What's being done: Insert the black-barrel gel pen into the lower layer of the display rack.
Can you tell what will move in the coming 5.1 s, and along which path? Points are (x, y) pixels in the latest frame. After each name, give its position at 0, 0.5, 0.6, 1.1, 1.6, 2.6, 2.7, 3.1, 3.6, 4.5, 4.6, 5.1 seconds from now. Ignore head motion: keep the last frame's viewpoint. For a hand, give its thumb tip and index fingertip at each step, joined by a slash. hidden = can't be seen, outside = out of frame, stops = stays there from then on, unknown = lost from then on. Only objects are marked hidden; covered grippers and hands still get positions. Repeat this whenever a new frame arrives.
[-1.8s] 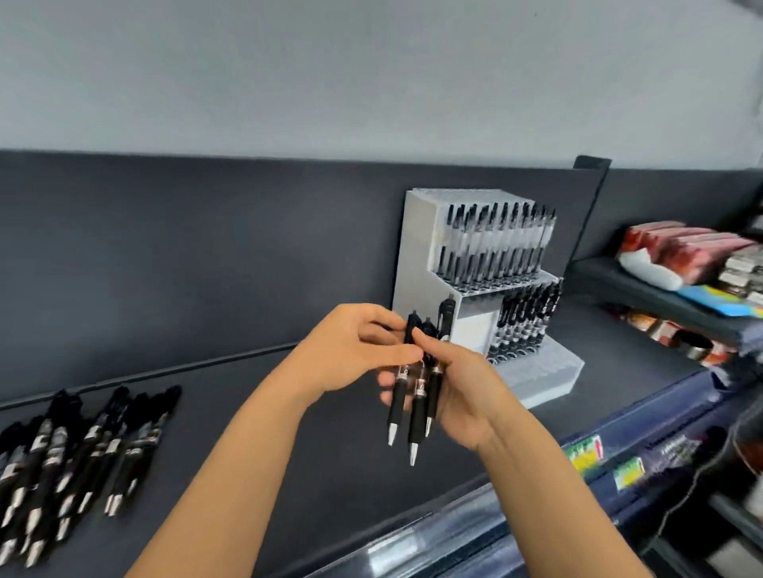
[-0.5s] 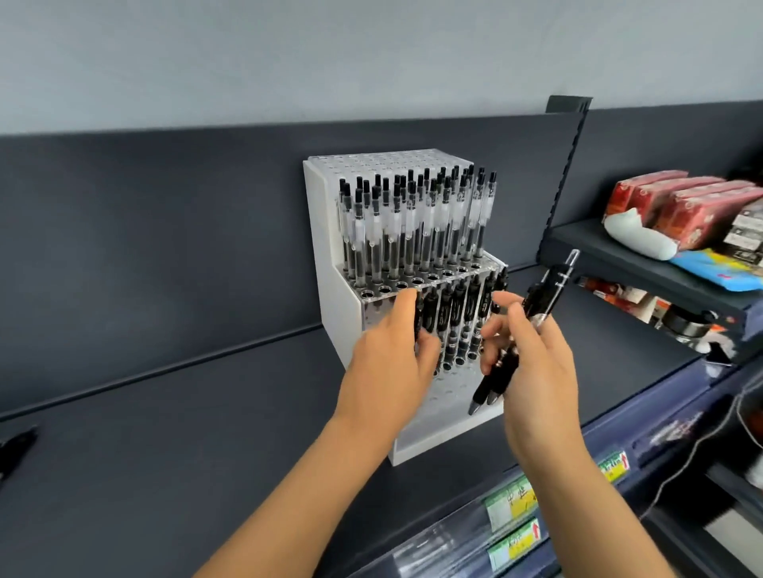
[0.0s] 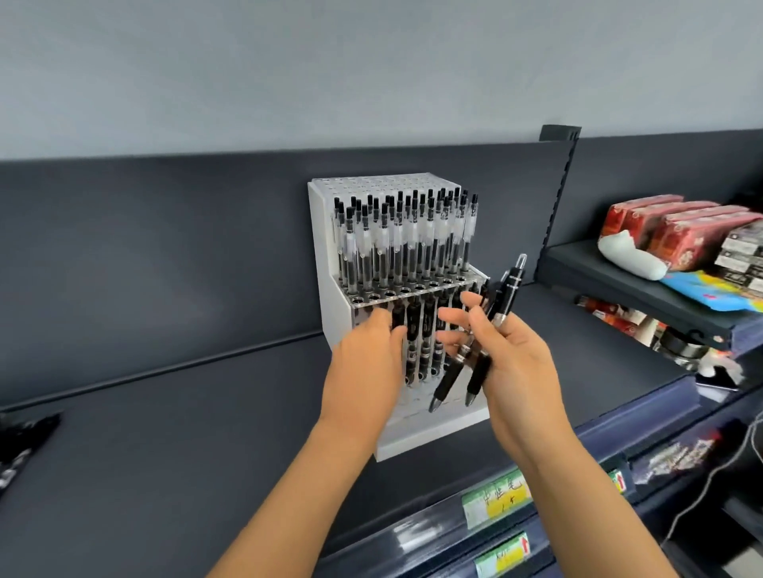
black gel pen: (397, 324) (398, 349) (398, 349) (398, 349) (398, 349) (398, 349) (398, 349) hidden hidden hidden hidden hidden
black gel pen: (465, 348) (380, 298) (365, 313) (380, 347) (380, 352) (380, 352) (380, 352) hidden hidden hidden hidden hidden
black gel pen: (496, 328) (472, 302) (487, 313) (458, 348) (361, 326) (365, 353) (365, 353) hidden hidden hidden hidden hidden
black gel pen: hidden hidden hidden hidden hidden hidden hidden hidden hidden (168, 427) (292, 422) (490, 318)
black gel pen: hidden hidden hidden hidden hidden hidden hidden hidden hidden (177, 456) (306, 447) (598, 375)
black gel pen: hidden hidden hidden hidden hidden hidden hidden hidden hidden (186, 505) (319, 492) (614, 406)
left hand: (405, 321)/(392, 332) (386, 310)/(383, 316) (369, 318)/(364, 330) (387, 350)/(367, 364) (370, 340)/(365, 332) (334, 389)/(305, 377) (249, 435)/(211, 425) outside outside (191, 377)/(204, 357) (310, 375)/(314, 367) (492, 308)/(485, 319)
right hand: (472, 307)/(458, 294) (444, 284)/(426, 285) (465, 288)/(442, 301) (457, 332)/(442, 337) (406, 330)/(403, 316) (389, 391)/(370, 364) (328, 412)/(314, 381) outside/(39, 477) outside (165, 404)/(150, 447) (285, 399)/(278, 437) (591, 355)/(560, 352)

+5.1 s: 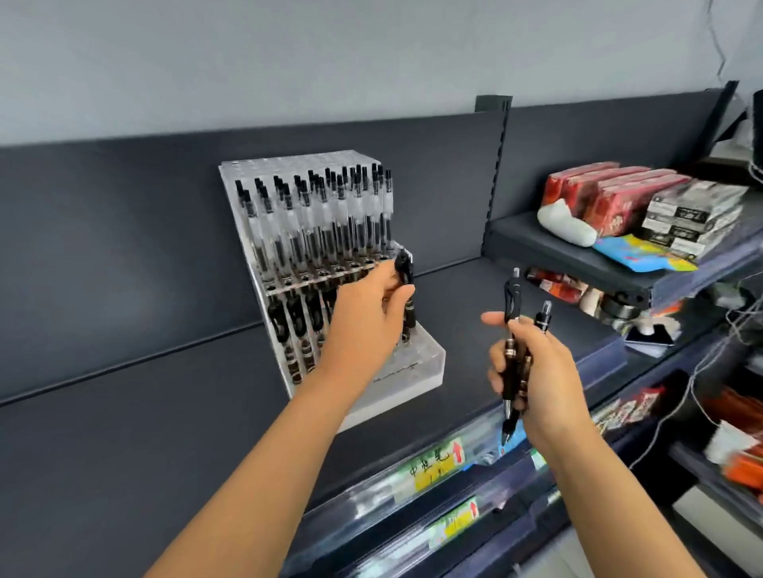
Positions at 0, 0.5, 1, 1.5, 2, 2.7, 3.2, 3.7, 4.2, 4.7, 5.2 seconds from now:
black gel pen: (511, 343) (471, 325) (447, 302) (414, 291) (397, 276) (405, 296) (403, 299) (401, 302) (401, 302) hidden hidden
black gel pen: (526, 372) (514, 344) (484, 333) (465, 315) (481, 368) (475, 298) (408, 288) (386, 312) (388, 308) hidden hidden
left hand: (409, 285)/(402, 297) (413, 289)/(399, 314) (434, 305)/(435, 309) (417, 317)/(412, 321) (408, 285)/(395, 291) (416, 309)/(397, 324) (412, 304)/(408, 305) (404, 318)/(382, 330) (378, 359)/(359, 354) outside outside
right hand: (506, 325)/(477, 324) (462, 311)/(465, 311) (434, 292)/(458, 297) (413, 296)/(407, 281) (484, 270)/(454, 308) (473, 286)/(468, 277) (415, 281)/(400, 261) (440, 311)/(425, 288) (407, 347)/(402, 316) outside outside

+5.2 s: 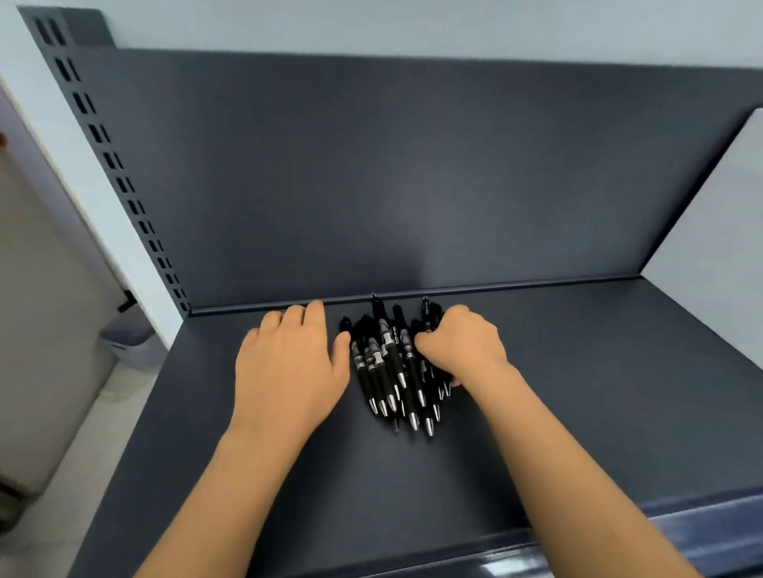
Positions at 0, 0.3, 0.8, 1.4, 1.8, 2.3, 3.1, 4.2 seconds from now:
black gel pen: (441, 352) (461, 351) (491, 356) outside outside outside outside outside
left hand: (341, 331)/(309, 305) (367, 316)/(337, 276) (454, 350)/(427, 325) outside outside outside outside outside
right hand: (427, 339)/(444, 335) (452, 346)/(460, 349) (491, 354)/(506, 330) outside outside outside outside outside

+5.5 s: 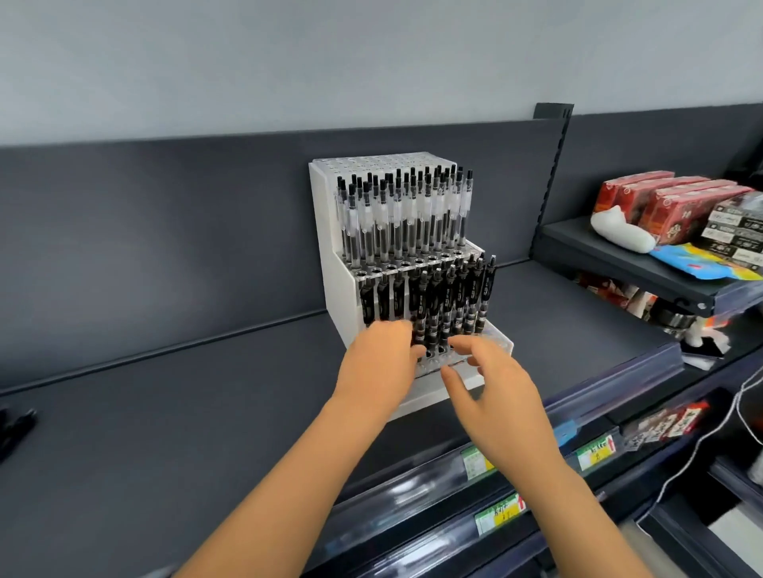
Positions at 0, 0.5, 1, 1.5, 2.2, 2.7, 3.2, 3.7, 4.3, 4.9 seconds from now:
black gel pen: hidden hidden hidden hidden (190, 411) (383, 296) (403, 299) (405, 311) hidden hidden
black gel pen: hidden hidden hidden hidden (185, 448) (481, 370) (480, 344) (462, 336) (386, 316) (378, 321)
black gel pen: hidden hidden outside outside (191, 479) (492, 400) (489, 373) (480, 352) (430, 354) (470, 346)
left hand: (424, 335)/(408, 341) (54, 446)/(35, 447) outside outside (211, 358)/(228, 354) (401, 284)/(379, 283) (418, 289)/(401, 276) (424, 309)/(392, 323) (392, 298)/(389, 289) (386, 317)/(372, 329)
right hand: (443, 365)/(444, 333) (120, 455)/(124, 422) outside outside (169, 399)/(166, 387) (469, 336)/(468, 354) (476, 326)/(463, 319) (465, 308)/(457, 300) (396, 330)/(387, 288) (483, 291)/(451, 322)

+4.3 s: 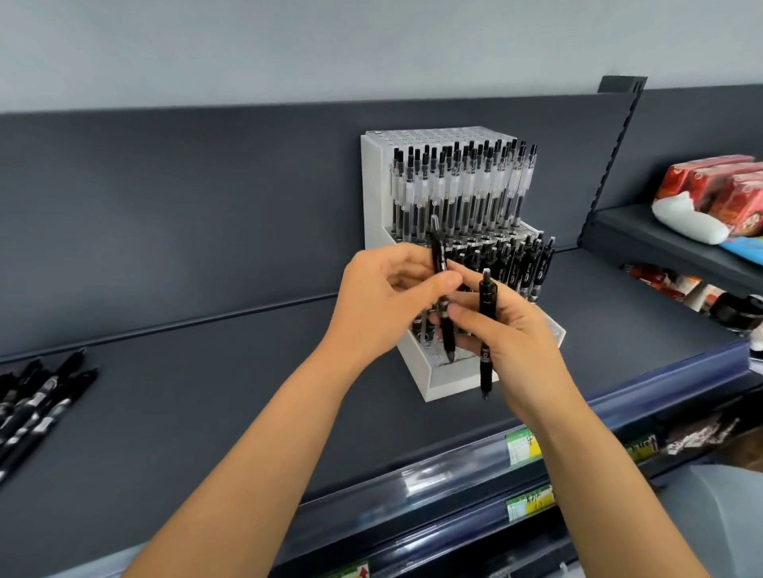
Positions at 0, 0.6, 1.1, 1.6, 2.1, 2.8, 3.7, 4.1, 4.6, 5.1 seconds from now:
black gel pen: (486, 334) (530, 328) (489, 320) (423, 285) (421, 302) hidden hidden hidden hidden hidden
black gel pen: hidden hidden hidden hidden hidden hidden hidden (68, 346) (558, 336) (551, 319)
black gel pen: hidden hidden hidden hidden hidden hidden hidden (74, 396) (590, 403) (619, 370)
black gel pen: hidden hidden hidden hidden hidden hidden (44, 433) (83, 405) (584, 410) (612, 395)
left hand: (451, 274)/(447, 265) (439, 295)/(422, 306) (453, 305)/(431, 309) (431, 295)/(423, 294) (434, 309)/(423, 303) (256, 372)/(223, 353) outside (47, 374)/(63, 316) (564, 374)/(570, 371) (607, 299)/(612, 291)
right hand: (451, 307)/(444, 264) (548, 272)/(510, 303) (495, 282)/(501, 270) (471, 286)/(475, 259) (456, 331)/(465, 296) (304, 376)/(305, 339) (45, 407)/(36, 424) (75, 339)/(50, 364) (546, 329)/(550, 356) (590, 305)/(578, 337)

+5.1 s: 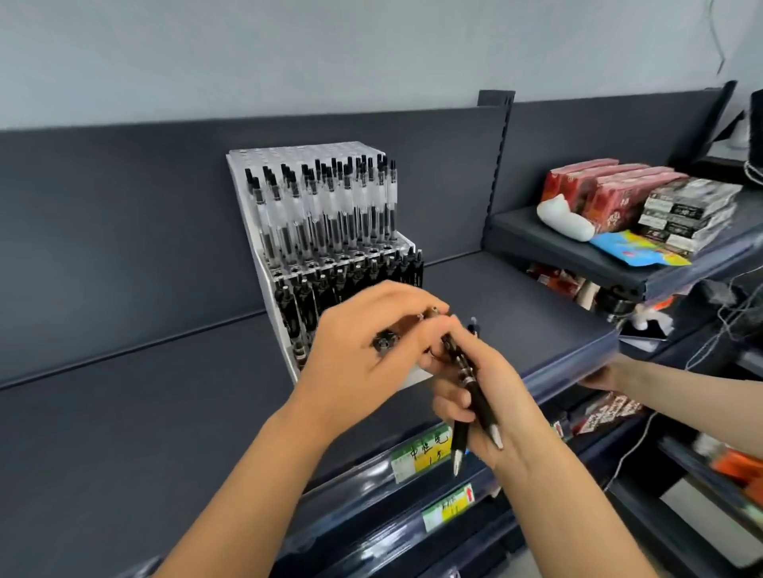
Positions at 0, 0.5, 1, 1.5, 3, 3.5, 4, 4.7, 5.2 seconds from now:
black gel pen: (387, 340) (423, 308) (428, 284) (428, 286) hidden hidden (428, 308) stops
black gel pen: (470, 379) (475, 314) (490, 324) (503, 346) (433, 313) (417, 274) (407, 306) hidden hidden
black gel pen: (464, 405) (493, 299) (504, 328) (515, 353) (515, 361) (490, 362) (511, 351) (467, 338) (386, 296)
left hand: (436, 315)/(442, 306) (440, 330)/(428, 307) (445, 296)/(427, 306) (437, 297)/(409, 311) (441, 317)/(441, 293) (425, 291)/(421, 279) (411, 312)/(401, 317) (426, 328)/(419, 341) (398, 302)/(389, 298)
right hand: (443, 317)/(433, 351) (426, 279)/(458, 275) (482, 269)/(469, 292) (505, 313)/(485, 303) (466, 285)/(461, 298) (429, 327)/(429, 320) (521, 312)/(500, 316) (479, 303)/(467, 298) (455, 309)/(441, 292)

